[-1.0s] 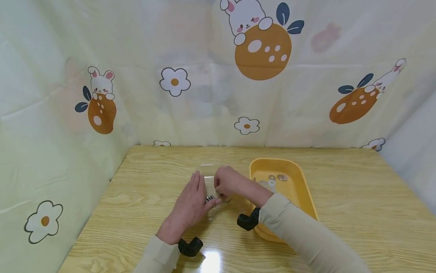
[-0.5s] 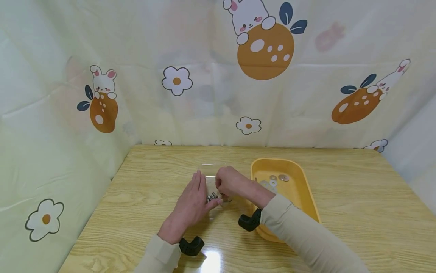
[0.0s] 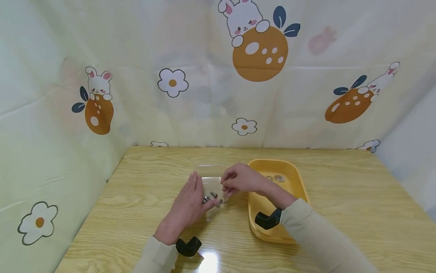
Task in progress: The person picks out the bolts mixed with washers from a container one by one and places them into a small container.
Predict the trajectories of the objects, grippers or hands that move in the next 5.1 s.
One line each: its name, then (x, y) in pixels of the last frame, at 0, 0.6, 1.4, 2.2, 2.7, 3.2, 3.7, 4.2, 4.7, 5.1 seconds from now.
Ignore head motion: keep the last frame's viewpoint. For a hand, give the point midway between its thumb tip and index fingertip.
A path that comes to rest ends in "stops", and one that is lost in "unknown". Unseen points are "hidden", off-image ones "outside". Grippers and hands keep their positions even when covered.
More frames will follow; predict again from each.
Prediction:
left hand: (216, 186) (222, 184) (245, 188) (264, 202) (264, 204) (265, 204) (266, 204) (265, 204) (259, 199) (251, 196)
right hand: (229, 183) (242, 179) (262, 173) (260, 177) (256, 180) (255, 181) (254, 182) (261, 178) (263, 171) (258, 167)

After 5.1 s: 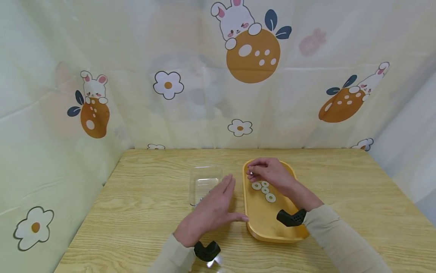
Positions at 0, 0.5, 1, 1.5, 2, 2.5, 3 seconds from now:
small silver bolt: (251, 174) (242, 172) (231, 176) (219, 185) (211, 191) hidden hidden
left hand: (247, 195) (233, 190) (221, 186) (213, 187) stops
right hand: (254, 167) (246, 165) (234, 170) (223, 178) (216, 184) (215, 192) (215, 192)

